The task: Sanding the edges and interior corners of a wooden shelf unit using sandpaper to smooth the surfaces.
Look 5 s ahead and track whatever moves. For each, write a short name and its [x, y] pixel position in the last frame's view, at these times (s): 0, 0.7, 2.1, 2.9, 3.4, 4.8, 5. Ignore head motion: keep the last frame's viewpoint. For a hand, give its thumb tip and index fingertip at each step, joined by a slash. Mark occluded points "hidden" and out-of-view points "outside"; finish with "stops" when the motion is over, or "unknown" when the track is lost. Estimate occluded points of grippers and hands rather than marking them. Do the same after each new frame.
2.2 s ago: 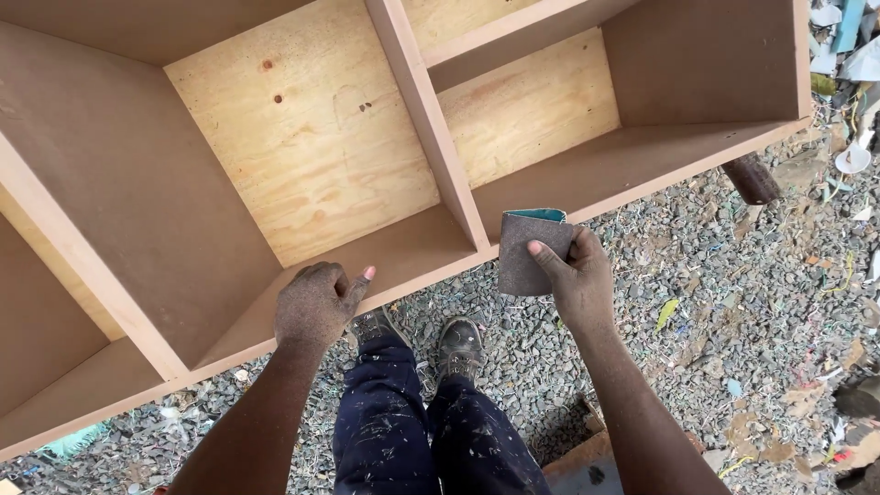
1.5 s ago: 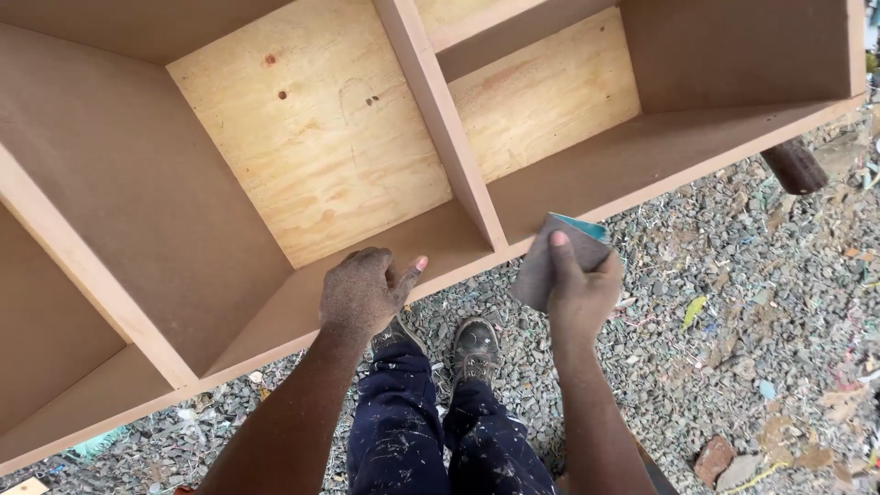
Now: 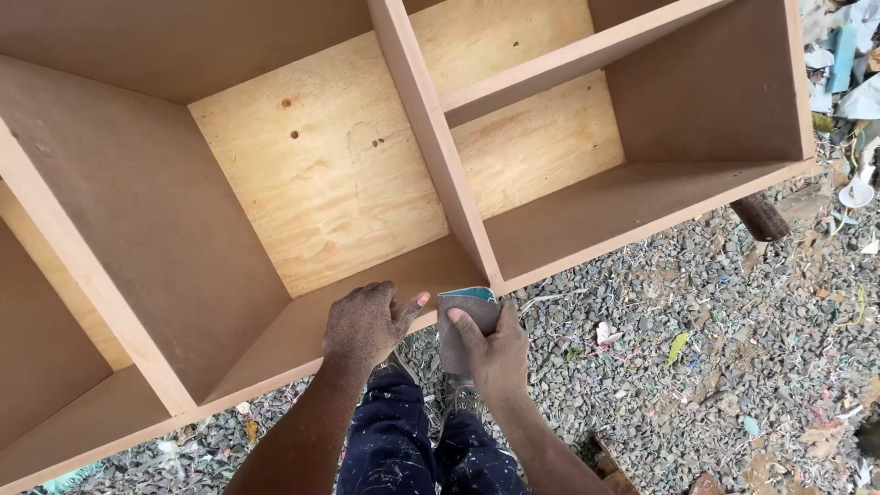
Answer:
folded grey sandpaper with teal backing: [466, 325] [448, 341] [426, 311] [347, 329] [317, 326] [313, 335] [399, 299]
left hand: [427, 305]/[392, 315] [415, 298]/[387, 317] [283, 327]/[279, 351] [264, 321]/[273, 345] [260, 322]/[272, 345] [261, 324]/[260, 341] [276, 327]/[274, 350]
right hand: [445, 309]/[478, 320] [425, 325]/[457, 336] [432, 312]/[468, 303] [304, 336]/[315, 315] [280, 317]/[297, 305] [277, 333]/[289, 312] [396, 270]/[410, 265]

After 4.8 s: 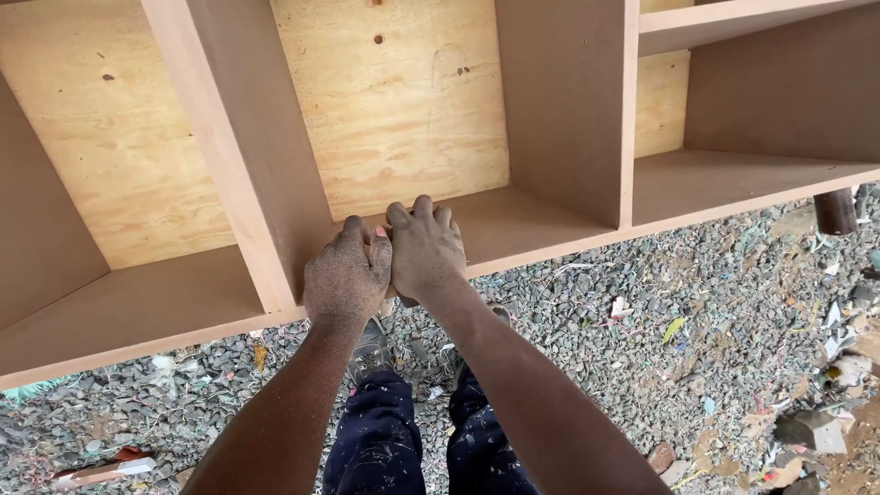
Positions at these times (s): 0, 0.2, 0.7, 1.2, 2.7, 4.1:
folded grey sandpaper with teal backing: [419, 253] [554, 223] [620, 231] [579, 251] [575, 230] [514, 235]
left hand: [386, 228]/[370, 249] [396, 236]/[378, 262] [385, 232]/[378, 264] [390, 233]/[379, 266] [344, 276]/[334, 264] [308, 273]/[303, 235]
right hand: [385, 243]/[393, 225] [569, 190]/[568, 191] [636, 213]/[637, 213] [620, 247]/[609, 241] [567, 192]/[590, 189] [513, 193]/[534, 198]

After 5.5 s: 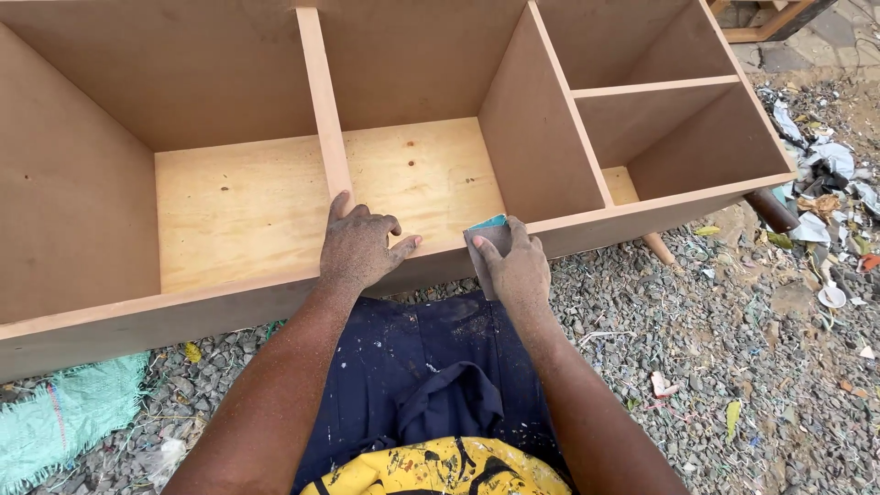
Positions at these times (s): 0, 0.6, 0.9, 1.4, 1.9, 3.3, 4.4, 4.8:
folded grey sandpaper with teal backing: [488, 250] [457, 252] [436, 274] [452, 268] [536, 231] [517, 243] [493, 240] [494, 267]
left hand: [419, 240]/[396, 237] [414, 265]/[401, 251] [413, 263]/[404, 249] [414, 263]/[404, 248] [416, 264]/[399, 257] [414, 266]/[398, 255] [408, 238]/[397, 255] [404, 232]/[405, 232]
right hand: [476, 238]/[509, 224] [456, 261]/[455, 252] [436, 297]/[437, 255] [447, 291]/[452, 253] [533, 248]/[543, 222] [500, 252]/[529, 236] [481, 265]/[521, 215] [478, 290]/[516, 242]

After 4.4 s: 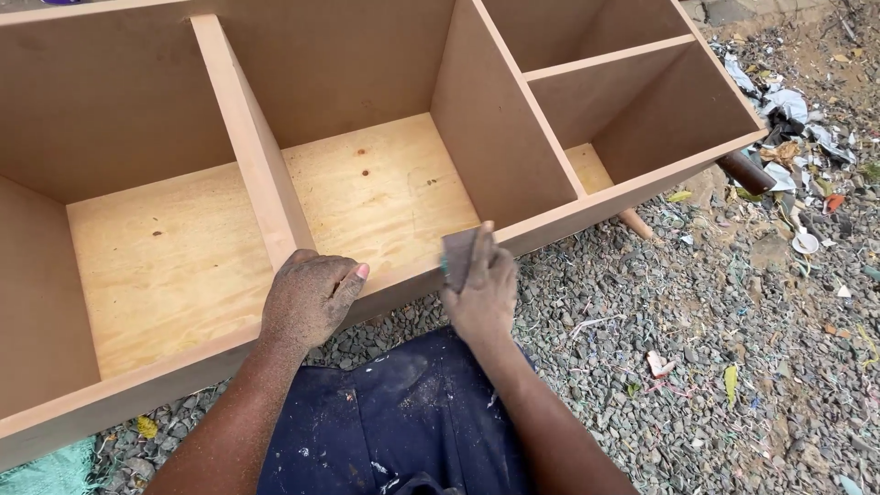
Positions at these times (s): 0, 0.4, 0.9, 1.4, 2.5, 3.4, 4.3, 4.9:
folded grey sandpaper with teal backing: [462, 257] [467, 289] [461, 254] [379, 284] [383, 299] [442, 275] [434, 233] [390, 279]
left hand: [363, 274]/[355, 292] [357, 268]/[360, 266] [335, 252]/[339, 237] [295, 236]/[327, 232] [253, 225]/[313, 219] [278, 257]/[267, 252] [247, 248]/[274, 271] [259, 248]/[267, 258]
right hand: [452, 287]/[489, 225] [453, 317]/[487, 258] [485, 276]/[451, 244] [396, 309]/[368, 271] [368, 335]/[339, 279] [387, 301]/[429, 228] [433, 202]/[456, 215] [348, 287]/[378, 256]

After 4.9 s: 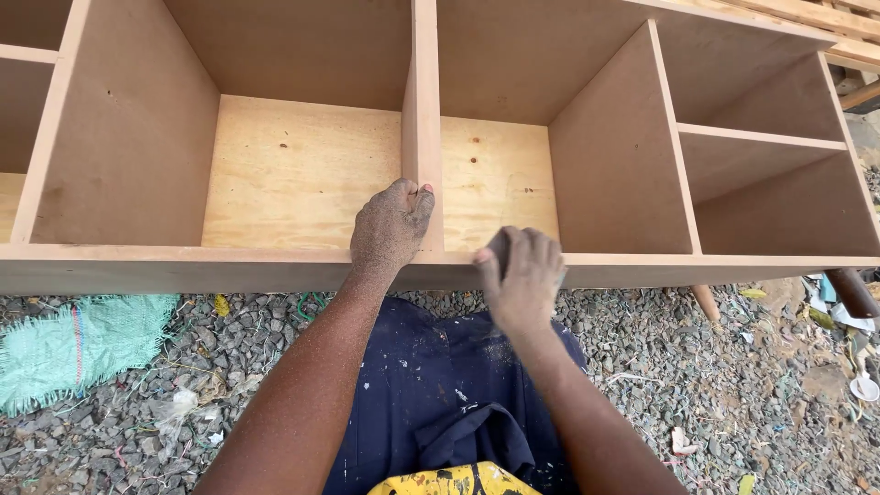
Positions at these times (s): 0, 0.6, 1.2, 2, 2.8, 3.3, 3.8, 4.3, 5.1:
folded grey sandpaper with teal backing: [514, 256] [478, 286] [535, 284] [570, 263] [522, 257] [612, 266] [567, 278] [558, 272] [672, 270]
left hand: [428, 186]/[418, 197] [427, 193]/[420, 192] [435, 199]/[423, 196] [434, 198]/[421, 204] [432, 198]/[422, 203] [434, 216]/[421, 188] [435, 210]/[412, 186] [464, 240]/[459, 208] [508, 254]/[498, 254]
right hand: [481, 248]/[505, 233] [476, 310]/[454, 258] [530, 310]/[530, 253] [549, 300]/[584, 249] [532, 281]/[511, 241] [617, 305]/[623, 247] [564, 299]/[562, 259] [545, 298]/[545, 247] [664, 295]/[671, 252]

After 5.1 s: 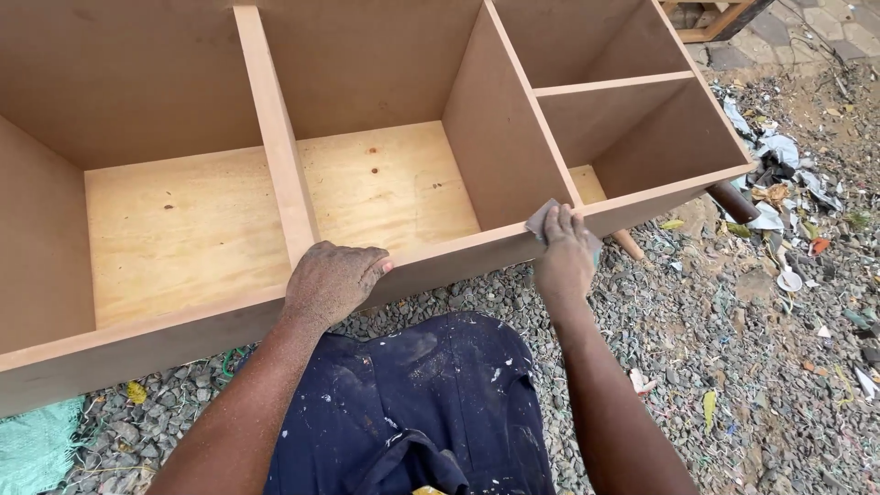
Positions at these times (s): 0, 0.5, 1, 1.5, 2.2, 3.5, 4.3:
folded grey sandpaper with teal backing: [558, 230] [495, 251] [429, 280] [388, 278] [541, 226] [541, 240] [339, 283]
left hand: [386, 259]/[384, 260] [387, 263]/[390, 257] [355, 336]/[349, 284] [326, 329]/[288, 288] [345, 315]/[307, 249] [368, 338]/[365, 280] [265, 332]/[241, 282]
right hand: [557, 255]/[554, 213] [489, 280]/[480, 228] [426, 316]/[403, 263] [378, 313]/[349, 270] [528, 256]/[533, 207] [534, 267]/[534, 217] [357, 289]/[328, 282]

